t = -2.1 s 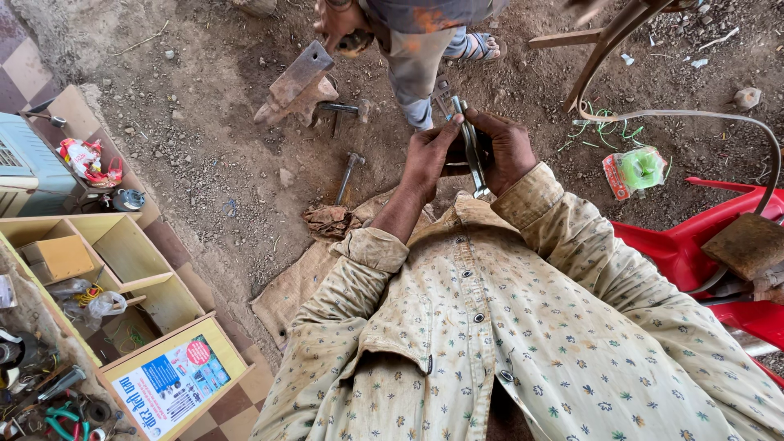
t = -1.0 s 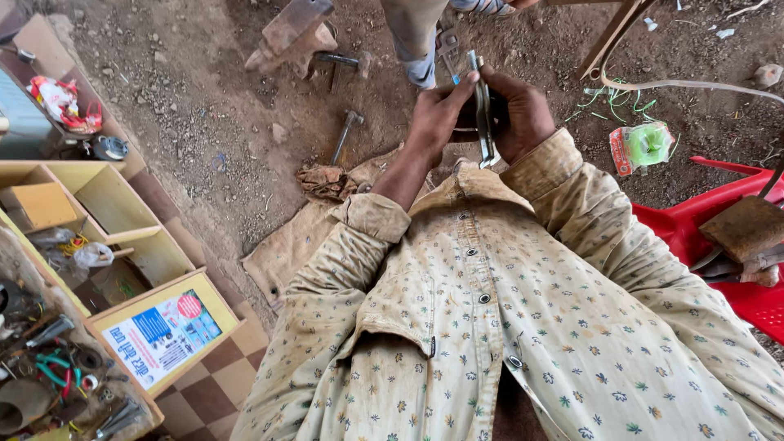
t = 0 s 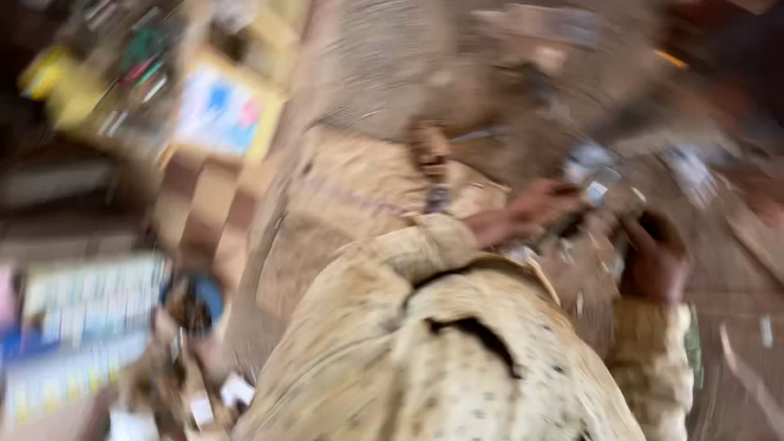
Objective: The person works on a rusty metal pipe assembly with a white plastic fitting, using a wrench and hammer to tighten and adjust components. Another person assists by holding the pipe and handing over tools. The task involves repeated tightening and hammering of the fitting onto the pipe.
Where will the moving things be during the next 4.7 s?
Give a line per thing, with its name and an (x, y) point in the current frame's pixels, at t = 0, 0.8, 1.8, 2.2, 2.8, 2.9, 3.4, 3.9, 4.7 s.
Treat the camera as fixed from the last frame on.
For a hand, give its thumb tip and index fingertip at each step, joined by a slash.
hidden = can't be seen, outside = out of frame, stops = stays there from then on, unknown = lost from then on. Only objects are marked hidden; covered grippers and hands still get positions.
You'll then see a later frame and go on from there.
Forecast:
T-headed metal strap bolt: (566, 223) hidden (356, 118) (453, 260) (521, 376) (524, 382) (578, 408) (581, 387) (611, 315)
T-headed metal strap bolt: hidden hidden (323, 130) (412, 248) (486, 351) (502, 356) (524, 388) (531, 371) (535, 368)
left hand: (584, 199)/(592, 191) (302, 140)/(309, 137) (340, 135)/(341, 135) (426, 264)/(431, 256) (490, 375)/(492, 364) (501, 381)/(499, 368) (549, 402)/(542, 396) (561, 400)/(563, 392) (597, 327)/(599, 326)
right hand: (632, 220)/(631, 216) (349, 143)/(350, 142) (368, 286)/(374, 289) (411, 342)/(416, 341) (492, 430)/(486, 419) (484, 423)/(478, 412) (490, 411)/(486, 385) (481, 379)/(497, 363) (509, 401)/(524, 392)

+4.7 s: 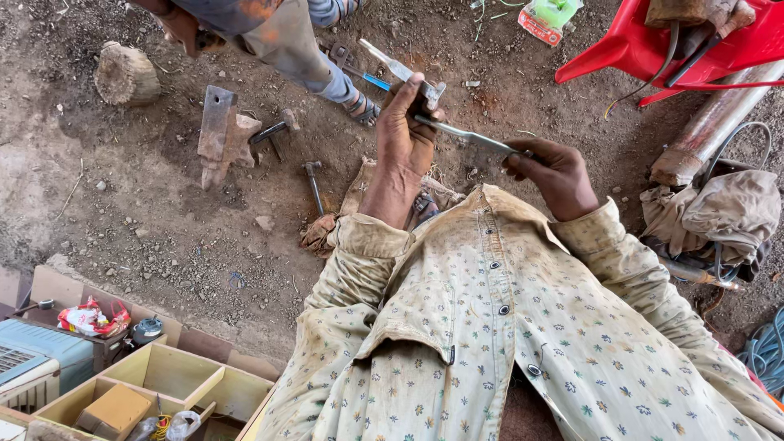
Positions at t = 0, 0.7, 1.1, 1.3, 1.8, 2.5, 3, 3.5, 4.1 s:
T-headed metal strap bolt: (402, 71) (444, 105) (443, 115) (457, 125) outside outside outside outside outside
T-headed metal strap bolt: (472, 137) (503, 133) (497, 135) (512, 158) (511, 71) outside outside outside outside
left hand: (414, 83)/(417, 81) (461, 136)/(456, 135) (457, 147)/(451, 143) (464, 164)/(458, 159) (471, 87)/(467, 90) outside outside outside outside
right hand: (515, 161)/(505, 146) (542, 123)/(529, 121) (571, 112)/(522, 124) (554, 85)/(505, 107) outside outside outside outside outside

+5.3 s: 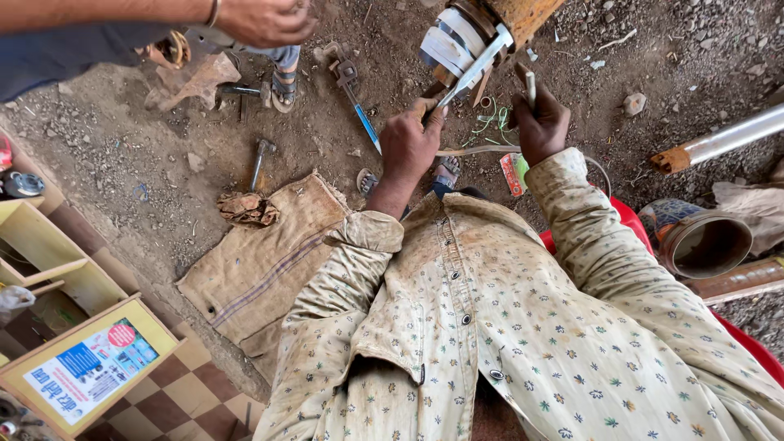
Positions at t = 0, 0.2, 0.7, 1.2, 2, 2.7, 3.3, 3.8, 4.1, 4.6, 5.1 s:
T-headed metal strap bolt: (530, 93) (516, 85) (525, 79) hidden hidden hidden hidden hidden hidden hidden hidden
T-headed metal strap bolt: (472, 74) (470, 83) (465, 72) (451, 82) (427, 193) (472, 224) (470, 245) (285, 330) (196, 440) outside outside
bunch of metal strap bolts: hidden hidden hidden hidden (624, 258) (618, 265) (642, 302) (401, 251) (249, 292) (43, 349) outside
left hand: (442, 109)/(433, 109) (442, 108)/(432, 110) (434, 107)/(431, 110) (420, 117)/(415, 119) (410, 211)/(406, 215) (462, 242)/(455, 247) (452, 264)/(451, 271) (284, 356)/(289, 354) outside outside outside
right hand: (517, 97)/(521, 65) (509, 90)/(516, 56) (510, 82)/(521, 46) (505, 147)/(500, 138) (638, 261)/(649, 272) (651, 258)/(654, 258) (687, 279)/(672, 276) (375, 279)/(375, 283) (222, 334)/(226, 331) (6, 398)/(8, 394) outside

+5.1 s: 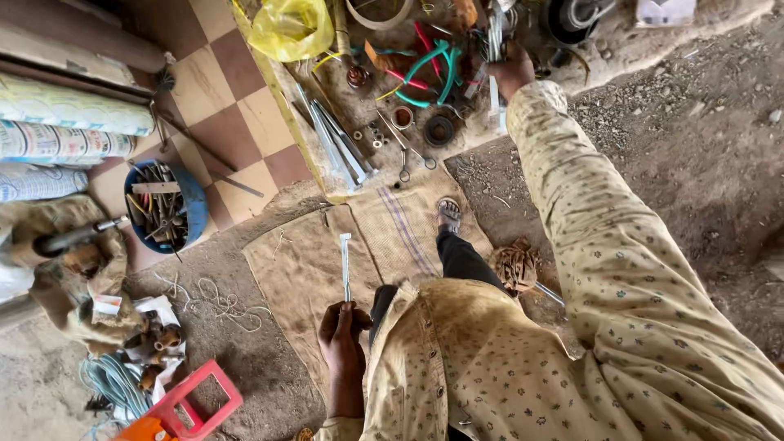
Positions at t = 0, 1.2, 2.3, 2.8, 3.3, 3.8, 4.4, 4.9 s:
T-headed metal strap bolt: (345, 269) (426, 260) outside outside outside outside outside outside
left hand: (344, 307)/(353, 304) (390, 284)/(396, 286) outside outside outside outside outside outside
right hand: (470, 53)/(485, 25) (428, 330)/(431, 314) outside outside outside outside outside outside

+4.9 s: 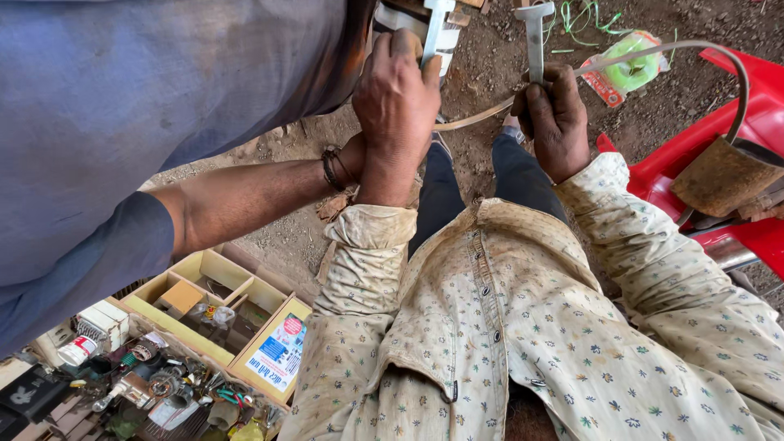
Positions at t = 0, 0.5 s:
T-headed metal strap bolt: (535, 51) (546, 75)
T-headed metal strap bolt: (431, 37) (448, 95)
left hand: (434, 56)/(411, 49) (443, 60)/(431, 50)

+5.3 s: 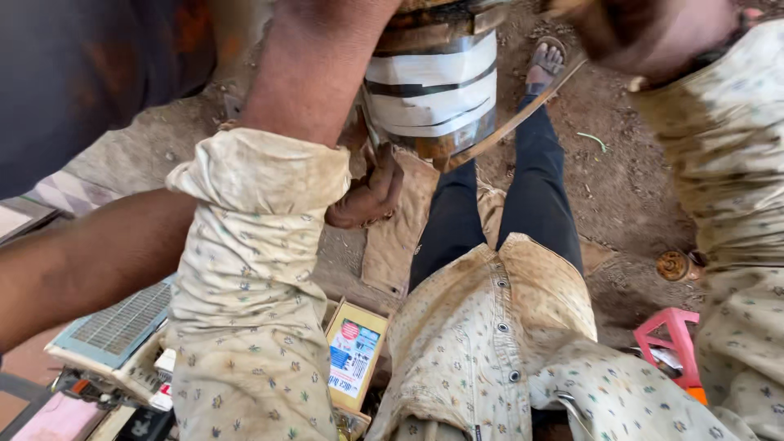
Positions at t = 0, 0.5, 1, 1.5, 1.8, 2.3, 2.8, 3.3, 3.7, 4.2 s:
T-headed metal strap bolt: hidden (506, 9) outside (670, 163) (489, 190) (461, 140) (464, 139) (462, 145) (481, 148) (507, 138)
T-headed metal strap bolt: hidden hidden hidden (461, 113) (472, 105) (466, 58) (454, 67) (451, 65) (455, 85) (477, 76)
right hand: (582, 32)/(611, 29) (564, 39)/(595, 30) (632, 8)/(645, 12) (589, 150)/(581, 154) (468, 207)/(464, 207) (438, 183)/(433, 202) (439, 182)/(436, 203) (444, 181)/(427, 202) (451, 176)/(430, 199) (473, 169)/(453, 196)

